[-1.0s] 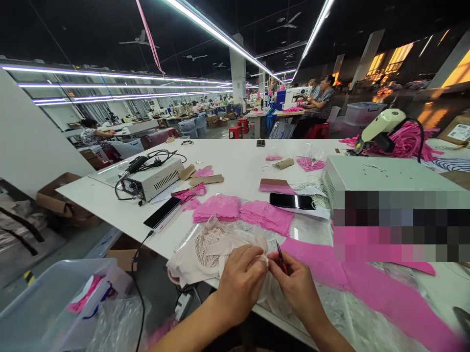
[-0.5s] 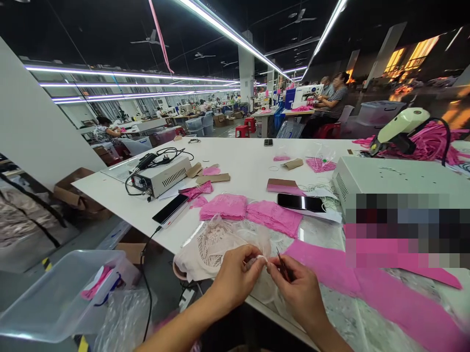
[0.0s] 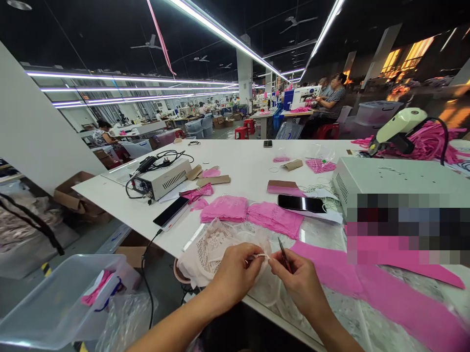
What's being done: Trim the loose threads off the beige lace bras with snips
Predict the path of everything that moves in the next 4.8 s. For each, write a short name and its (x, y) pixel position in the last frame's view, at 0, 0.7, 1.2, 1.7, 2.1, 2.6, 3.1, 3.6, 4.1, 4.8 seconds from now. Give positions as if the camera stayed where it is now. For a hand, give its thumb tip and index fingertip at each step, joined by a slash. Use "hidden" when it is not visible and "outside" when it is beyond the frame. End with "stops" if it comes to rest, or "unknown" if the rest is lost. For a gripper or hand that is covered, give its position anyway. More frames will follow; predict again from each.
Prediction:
beige lace bra: (219, 251) (220, 251) (217, 266) (262, 307) (268, 302) (272, 306) (273, 308) (274, 308) (273, 306) (277, 312)
thread snips: (284, 256) (281, 255) (279, 257) (282, 249) (294, 258) (286, 274) (286, 274) (285, 272) (284, 271) (287, 258)
left hand: (262, 259)/(267, 263) (263, 260)/(261, 257) (260, 264)/(266, 271) (267, 263)/(267, 269) (269, 259)/(268, 265) (273, 262)/(275, 271) (273, 264)/(278, 272) (274, 266)/(279, 273) (273, 267)/(277, 272) (276, 274)/(280, 279)
right hand: (268, 258)/(270, 266) (266, 257)/(269, 266) (265, 261)/(272, 271) (270, 259)/(275, 266) (291, 254)/(281, 262) (286, 265)/(285, 292) (286, 266)/(287, 293) (283, 268)/(287, 293) (283, 267)/(287, 292) (276, 266)/(282, 274)

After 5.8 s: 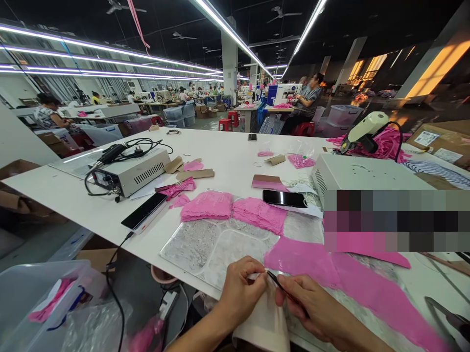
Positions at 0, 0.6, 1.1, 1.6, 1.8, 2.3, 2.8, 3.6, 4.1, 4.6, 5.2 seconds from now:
thread snips: (278, 283) (278, 280) (277, 280) (284, 270) (281, 267) (281, 265) (277, 278) (279, 279) stops
right hand: (274, 275)/(279, 304) (274, 274)/(278, 300) (273, 274)/(279, 299) (273, 276)/(277, 283) (272, 274)/(277, 282) (270, 276)/(278, 282) (281, 273)/(285, 302) (279, 273)/(289, 307) (277, 274)/(286, 303) (278, 272)/(288, 303) (282, 274)/(289, 308)

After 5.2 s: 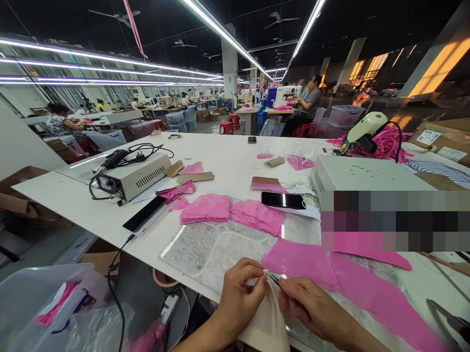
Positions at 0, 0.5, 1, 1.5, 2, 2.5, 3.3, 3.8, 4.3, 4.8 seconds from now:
beige lace bra: (265, 323) (267, 328) (264, 339) (265, 337) (263, 333) (264, 336) (265, 336) stops
thread snips: (277, 280) (276, 271) (272, 271) (275, 272) (279, 285) (274, 295) (276, 294) (277, 291) (277, 273) (274, 266)
left hand: (263, 277)/(269, 284) (262, 281)/(267, 287) (257, 288)/(263, 297) (259, 288)/(261, 294) (257, 285)/(262, 292) (257, 285)/(263, 292) (258, 285)/(264, 292) (259, 282)/(265, 291) (259, 284)/(264, 291) (258, 286)/(262, 292)
right hand: (277, 276)/(285, 310) (267, 278)/(277, 290) (263, 283)/(269, 288) (262, 283)/(268, 290) (271, 276)/(271, 305) (271, 285)/(277, 320) (270, 280)/(275, 312) (271, 280)/(276, 311) (267, 279)/(272, 288) (263, 279)/(269, 287)

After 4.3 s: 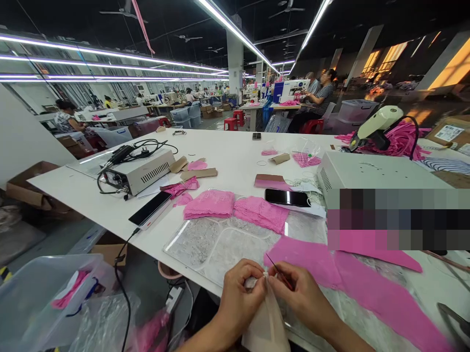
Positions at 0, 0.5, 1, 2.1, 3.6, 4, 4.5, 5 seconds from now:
beige lace bra: (265, 325) (264, 326) (266, 335) (267, 329) (252, 330) outside (181, 293) (174, 237)
thread snips: (279, 270) (276, 263) (280, 275) (286, 273) (272, 279) (265, 294) (239, 251) (262, 238)
left hand: (261, 279)/(266, 286) (259, 281)/(263, 287) (258, 285)/(262, 293) (263, 294)/(266, 281) (248, 296)/(255, 292) (241, 305)/(248, 298) (178, 223)/(187, 229) (197, 204)/(204, 208)
right hand: (269, 275)/(273, 284) (265, 275)/(271, 283) (265, 282)/(271, 291) (270, 281)/(272, 288) (258, 294)/(264, 297) (248, 309)/(256, 312) (220, 261)/(225, 260) (244, 245)/(243, 236)

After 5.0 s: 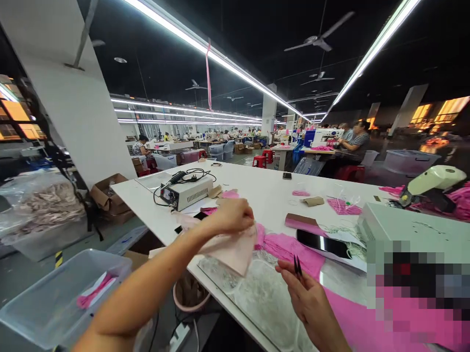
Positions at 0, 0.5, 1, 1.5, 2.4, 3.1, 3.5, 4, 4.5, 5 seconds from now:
beige lace bra: (226, 244) (236, 264) (236, 263) (235, 265) (235, 264) (234, 265) (232, 267) stops
thread snips: (298, 269) (302, 279) (300, 275) (302, 281) (326, 284) (306, 286) (300, 288) (298, 292) (295, 297) (292, 297)
left hand: (246, 222)/(250, 227) (283, 271)/(287, 276) (281, 286)/(283, 288) (282, 297)/(280, 293) (284, 302)/(285, 297) (283, 300)/(288, 296) (280, 287)/(284, 280) (273, 299)/(278, 305) (272, 300)/(282, 301) (271, 301)/(278, 306)
right hand: (281, 270)/(278, 264) (287, 274)/(294, 284) (290, 282)/(293, 289) (289, 288)/(297, 294) (307, 281)/(309, 274) (295, 287)/(294, 293) (286, 289)/(286, 299) (285, 293)/(288, 306) (281, 297)/(282, 307) (278, 297)/(284, 310)

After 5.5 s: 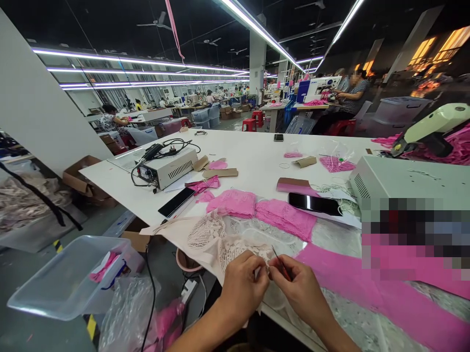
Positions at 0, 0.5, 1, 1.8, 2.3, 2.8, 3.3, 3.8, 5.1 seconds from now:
thread snips: (281, 263) (283, 251) (283, 276) (285, 275) (285, 274) (285, 275) (285, 275) (286, 273) (291, 254)
left hand: (258, 269)/(266, 275) (262, 263)/(267, 269) (264, 261)/(270, 266) (266, 258)/(273, 263) (266, 259)/(274, 263) (266, 259)/(274, 263) (266, 260)/(274, 263) (266, 259)/(275, 262) (267, 262)/(273, 269)
right hand: (268, 268)/(273, 277) (270, 258)/(278, 268) (279, 262)/(289, 299) (281, 264)/(278, 281) (282, 261)/(276, 281) (280, 260)/(276, 282) (278, 264)/(277, 283) (278, 265)/(279, 283) (273, 261)/(278, 266)

